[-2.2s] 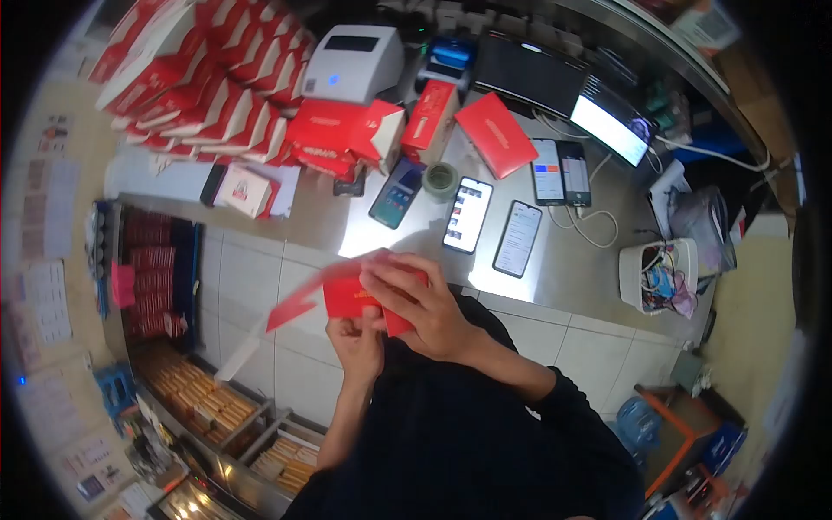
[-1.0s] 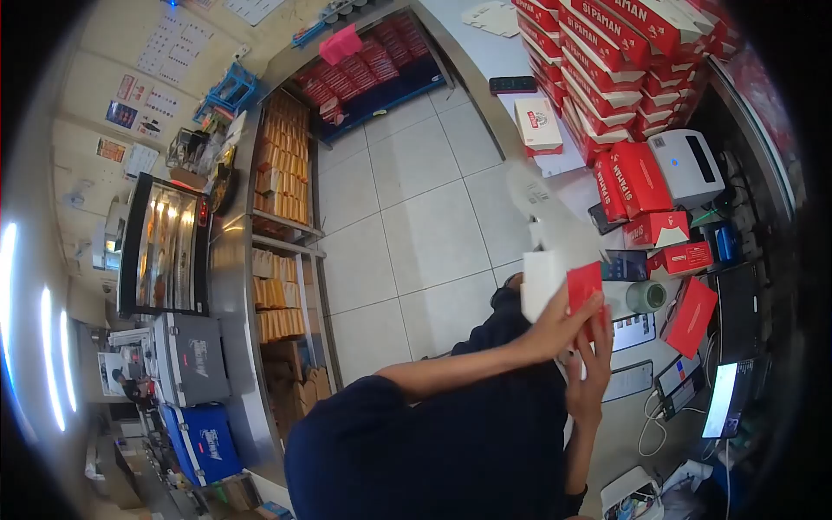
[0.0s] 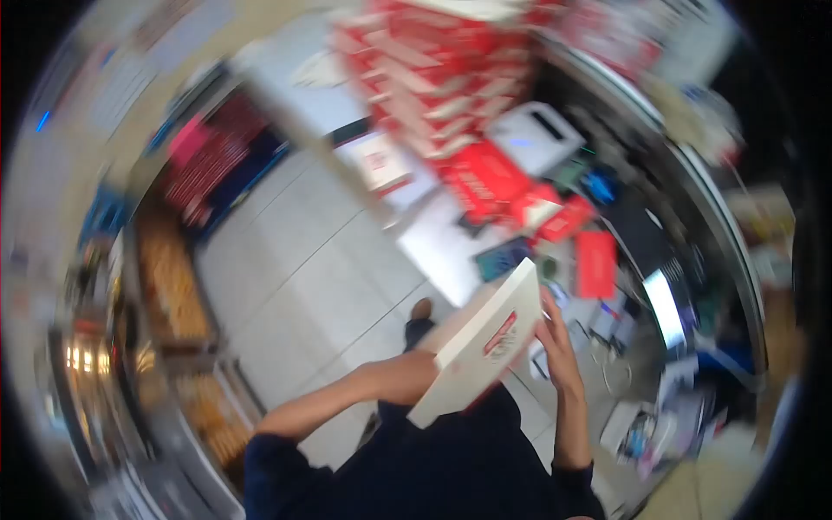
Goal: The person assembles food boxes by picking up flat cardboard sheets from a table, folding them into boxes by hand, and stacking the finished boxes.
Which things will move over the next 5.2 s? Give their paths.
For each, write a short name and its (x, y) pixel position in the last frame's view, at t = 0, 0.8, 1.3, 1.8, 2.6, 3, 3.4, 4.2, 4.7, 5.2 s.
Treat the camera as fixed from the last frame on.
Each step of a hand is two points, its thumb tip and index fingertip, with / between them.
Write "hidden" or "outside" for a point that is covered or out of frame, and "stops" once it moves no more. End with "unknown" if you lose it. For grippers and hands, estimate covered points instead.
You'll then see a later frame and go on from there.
red and white cardboard food box: (478, 344) (486, 309) (491, 294) (356, 238) (240, 160) (272, 113) (309, 112) (304, 118) stops
left hand: (442, 409)/(468, 382) (516, 296)/(524, 284) (522, 343)/(529, 332) (311, 220)/(336, 212) (199, 127)/(203, 127) (250, 95)/(250, 88) (284, 98)/(289, 92) (277, 113)/(286, 101) (278, 108)/(285, 99) (293, 92)/(297, 93)
right hand: (533, 323)/(542, 289) (533, 362)/(551, 332) (526, 362)/(537, 347) (360, 277)/(359, 252) (250, 115)/(249, 112) (275, 80)/(276, 77) (306, 97)/(314, 86) (294, 112)/(299, 97) (296, 107)/(300, 95) (284, 108)/(290, 101)

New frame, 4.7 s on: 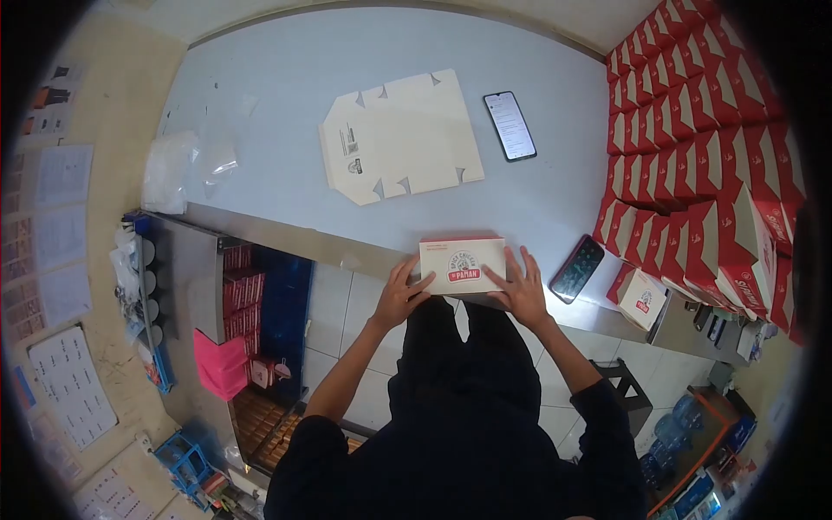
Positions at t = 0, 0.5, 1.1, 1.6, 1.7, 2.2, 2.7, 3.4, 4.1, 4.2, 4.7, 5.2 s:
red and white cardboard food box: (462, 265) (457, 266) (489, 287) (767, 260) stops
red and white foldable cardboard food box: (402, 138) (402, 138) (402, 138) (401, 138) (394, 149) (430, 237) (461, 240) (448, 213) (431, 167) (447, 197) (446, 372) (501, 424)
pile of flat cardboard sheets: (402, 140) (402, 140) (402, 140) (399, 141) (392, 152) (427, 231) (446, 233) (427, 198) (449, 203) (458, 215) (450, 217) (450, 217)
left hand: (428, 293)/(435, 275) (424, 243)/(422, 234) (447, 203)/(439, 177) (429, 167)/(431, 164) (419, 176)/(421, 171) (457, 297)/(457, 286) (468, 317)/(474, 299) (470, 268)/(468, 264) (429, 209)/(419, 194) (472, 272)/(466, 247) (435, 377)/(441, 373) (501, 435)/(498, 429)
right hand: (495, 289)/(487, 263) (461, 297)/(463, 278) (515, 339)/(519, 296) unknown

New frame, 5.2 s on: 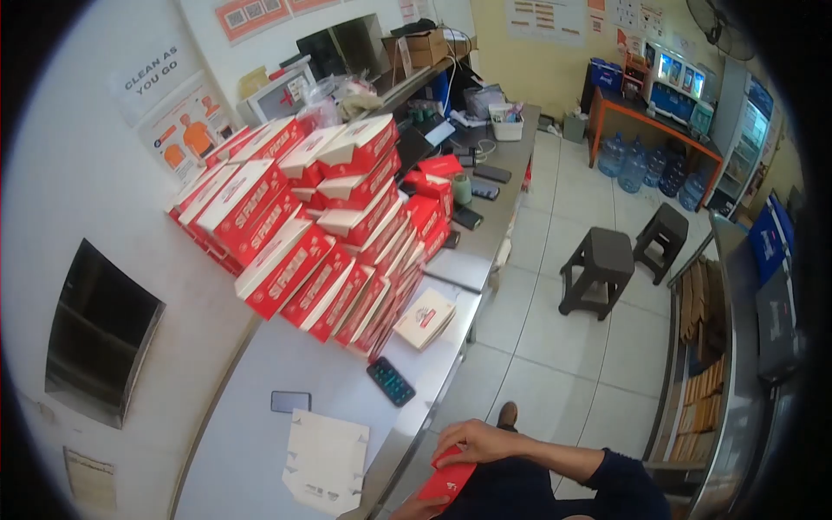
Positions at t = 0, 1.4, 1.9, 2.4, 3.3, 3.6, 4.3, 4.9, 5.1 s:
red and white foldable cardboard food box: (445, 481) (527, 132) (546, 109) (565, 109) (527, 62) (515, 53) (521, 56) (529, 72) (526, 72)
left hand: (440, 487)/(450, 484) (556, 128)/(555, 127) (543, 106)/(549, 110) (573, 113)/(573, 115) (535, 63)/(534, 63) (516, 52)/(508, 54) (530, 54)/(528, 55) (525, 65)/(525, 66) (522, 70)/(522, 71)
right hand: (443, 464)/(433, 458) (559, 125)/(556, 124) (552, 114)/(547, 109) (575, 109)/(571, 107) (538, 65)/(534, 61) (531, 63)/(529, 57) (536, 62)/(531, 55) (548, 81)/(546, 78) (547, 78)/(540, 74)

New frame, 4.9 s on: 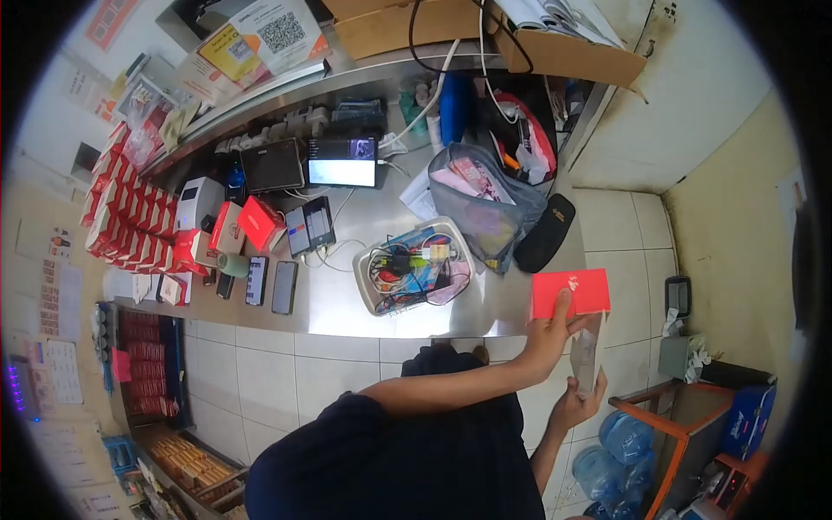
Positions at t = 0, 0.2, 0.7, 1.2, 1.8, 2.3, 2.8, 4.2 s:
red and white foldable cardboard food box: (572, 305) (553, 296) (508, 324) (521, 359) (526, 311) (527, 306) (518, 313) (366, 411)
left hand: (562, 288)/(577, 286) (539, 279)/(554, 278) (549, 408)/(550, 389) (491, 340)/(494, 325) (483, 302)/(486, 276) (492, 317)/(485, 290) (496, 335)/(494, 303) (311, 408)/(321, 385)
right hand: (560, 376)/(589, 362) (541, 378)/(570, 347) (569, 328)/(573, 321) (580, 345)/(586, 327) (565, 303)/(565, 287) (557, 316)/(561, 298) (537, 344)/(545, 311) (341, 420)/(342, 395)

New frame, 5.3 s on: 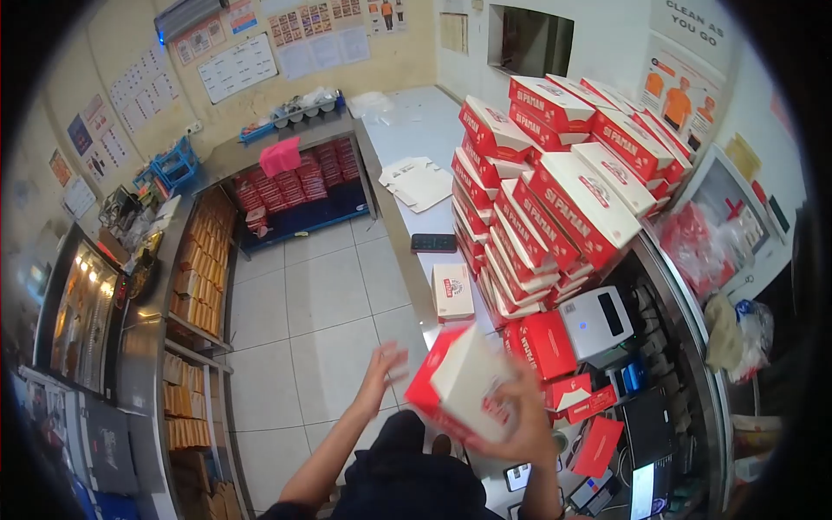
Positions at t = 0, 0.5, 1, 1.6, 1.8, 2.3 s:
red and white foldable cardboard food box: (462, 386) (506, 110) (520, 116) (526, 133) stops
left hand: (392, 353)/(396, 343) (476, 196)/(463, 193) (470, 149)/(451, 114) (471, 161)/(468, 119) (459, 172)/(462, 131) (468, 202)/(473, 180)
right hand: (468, 439)/(495, 392) (467, 96)/(484, 77) (476, 94)/(483, 79) (421, 231)/(431, 225) (456, 240)/(472, 235) (453, 241)/(469, 234)

